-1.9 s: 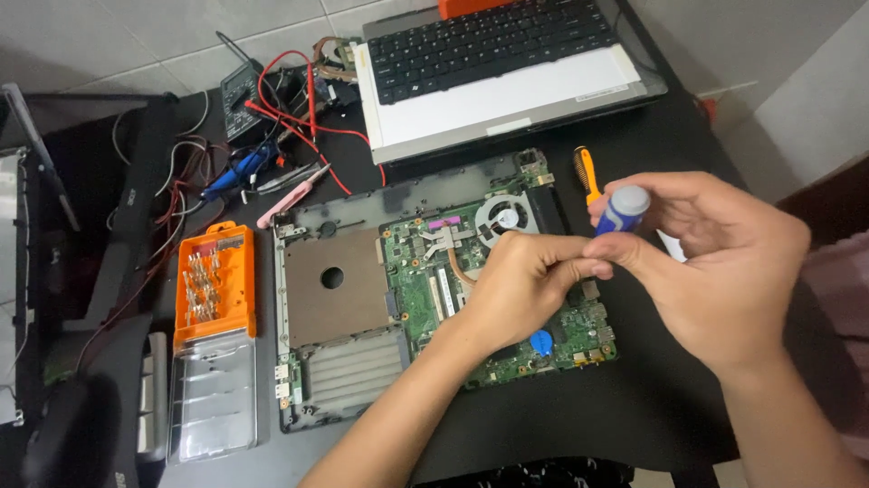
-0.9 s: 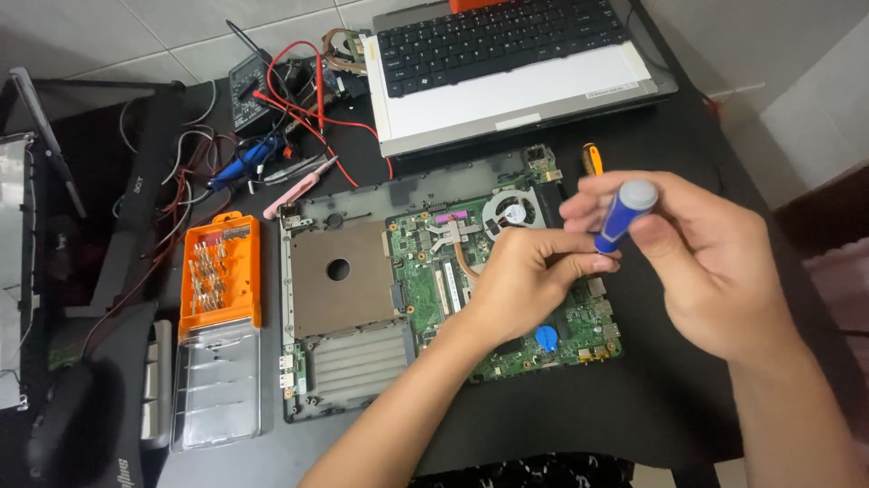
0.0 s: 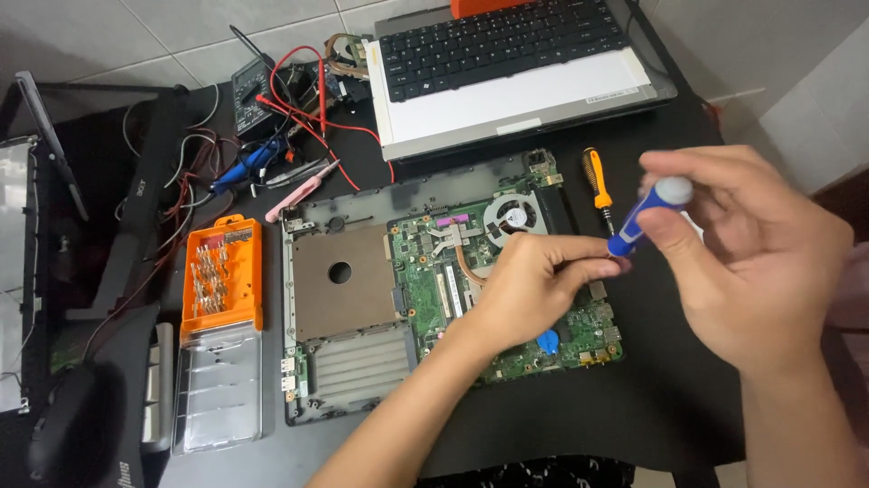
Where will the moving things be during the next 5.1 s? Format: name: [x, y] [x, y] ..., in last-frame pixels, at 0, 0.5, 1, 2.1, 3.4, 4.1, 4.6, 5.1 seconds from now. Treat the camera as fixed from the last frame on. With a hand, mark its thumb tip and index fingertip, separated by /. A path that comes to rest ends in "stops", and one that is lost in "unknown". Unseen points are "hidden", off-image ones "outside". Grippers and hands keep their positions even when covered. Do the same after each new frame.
blue screwdriver with grey cap: [637, 225] [601, 217] [631, 218] [620, 219] [417, 212] [324, 201] [309, 209] [291, 135]
left hand: [620, 266]/[629, 261] [612, 262]/[610, 256] [614, 255]/[621, 256] [605, 254]/[617, 257] [459, 245]/[459, 244] [380, 216]/[378, 213] [378, 209]/[365, 198] [374, 110]/[381, 139]
right hand: [638, 205]/[653, 162] [620, 220]/[642, 178] [638, 209]/[642, 139] [643, 207]/[631, 155] [473, 288]/[465, 261] [438, 197]/[429, 193] [441, 175]/[430, 178] [466, 157]/[452, 168]

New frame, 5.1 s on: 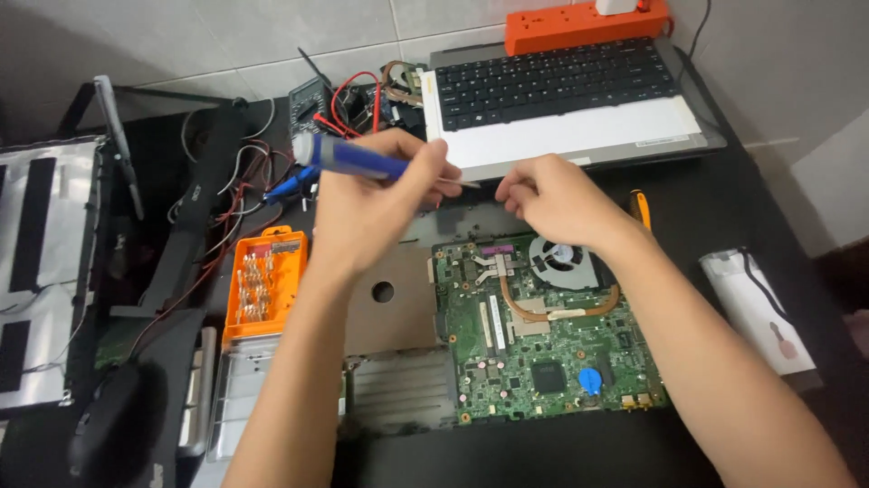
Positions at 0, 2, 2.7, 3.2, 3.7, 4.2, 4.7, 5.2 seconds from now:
blue screwdriver with grey cap: [372, 164] hidden hidden hidden [402, 145] [434, 160] [429, 153] [428, 153]
left hand: [454, 148]/[453, 174] [166, 161]/[170, 183] unknown
right hand: [517, 190]/[500, 198] [496, 201]/[492, 204] [496, 203]/[489, 213] [494, 202]/[489, 214] [502, 195]/[491, 206] [498, 197]/[488, 205] [486, 215]/[485, 209] [480, 217]/[478, 224]

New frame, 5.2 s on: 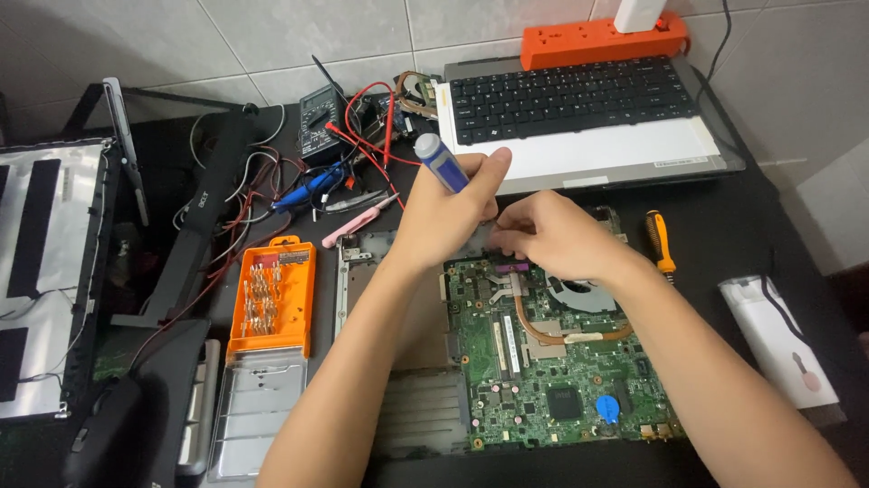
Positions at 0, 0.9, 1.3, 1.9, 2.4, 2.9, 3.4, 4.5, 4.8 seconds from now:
left hand: [505, 154]/[487, 212] [505, 161]/[486, 217] [509, 153]/[488, 212] [496, 162]/[478, 214] [501, 169]/[481, 220] [513, 159]/[493, 213] [492, 170]/[473, 218] [500, 160]/[484, 210] [484, 169]/[467, 216]
right hand: [498, 238]/[494, 245] [500, 239]/[503, 233] [482, 251]/[492, 244] [507, 221]/[499, 234] [491, 234]/[495, 237] [479, 245]/[484, 247] [498, 229]/[495, 236] [486, 243]/[481, 244] [499, 230]/[489, 231]

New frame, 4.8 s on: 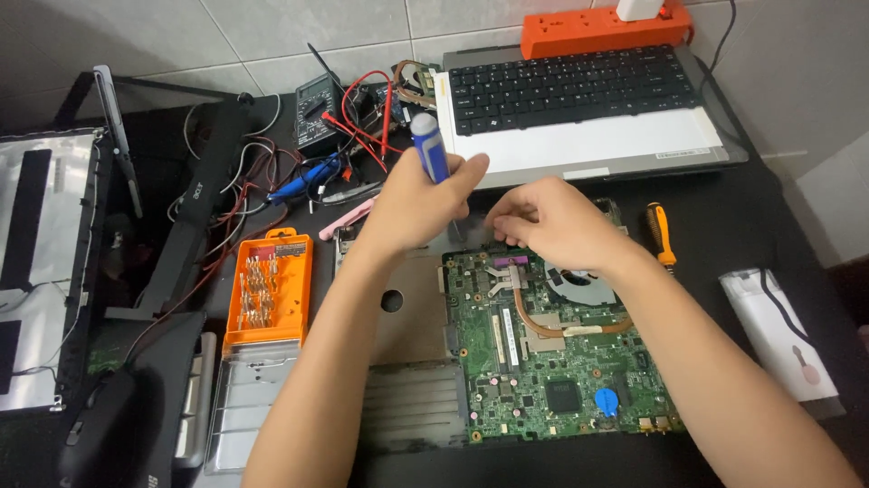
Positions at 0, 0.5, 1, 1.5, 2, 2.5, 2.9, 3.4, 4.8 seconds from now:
blue screwdriver with grey cap: [434, 160] [440, 164] [444, 163] [448, 166] [452, 160] [436, 155] [459, 172] [452, 165] [465, 175]
left hand: [482, 160]/[464, 208] [486, 163]/[464, 212] [492, 165]/[470, 214] [492, 165]/[471, 218] [508, 149]/[485, 203] [494, 144]/[476, 197] [505, 170]/[486, 219] [504, 156]/[484, 210] [508, 167]/[489, 214]
right hand: [497, 222]/[487, 224] [492, 225]/[488, 219] [485, 231]/[483, 226] [484, 231]/[482, 226] [471, 254]/[478, 237] [499, 225]/[494, 226] [500, 220]/[497, 219] [493, 224]/[492, 219] [496, 213]/[496, 226]

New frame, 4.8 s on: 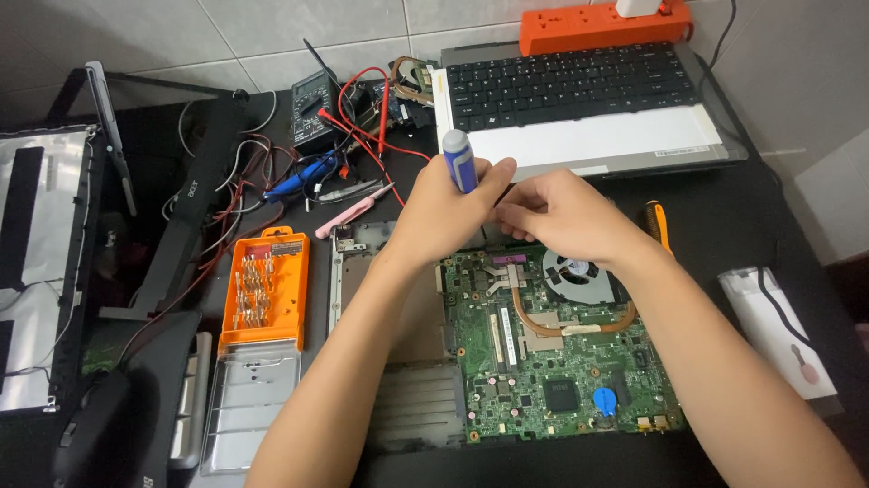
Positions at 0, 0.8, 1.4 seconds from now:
blue screwdriver with grey cap: [463, 172] [435, 150] [460, 165]
left hand: [507, 164]/[487, 212] [485, 149]/[472, 197] [501, 160]/[482, 211]

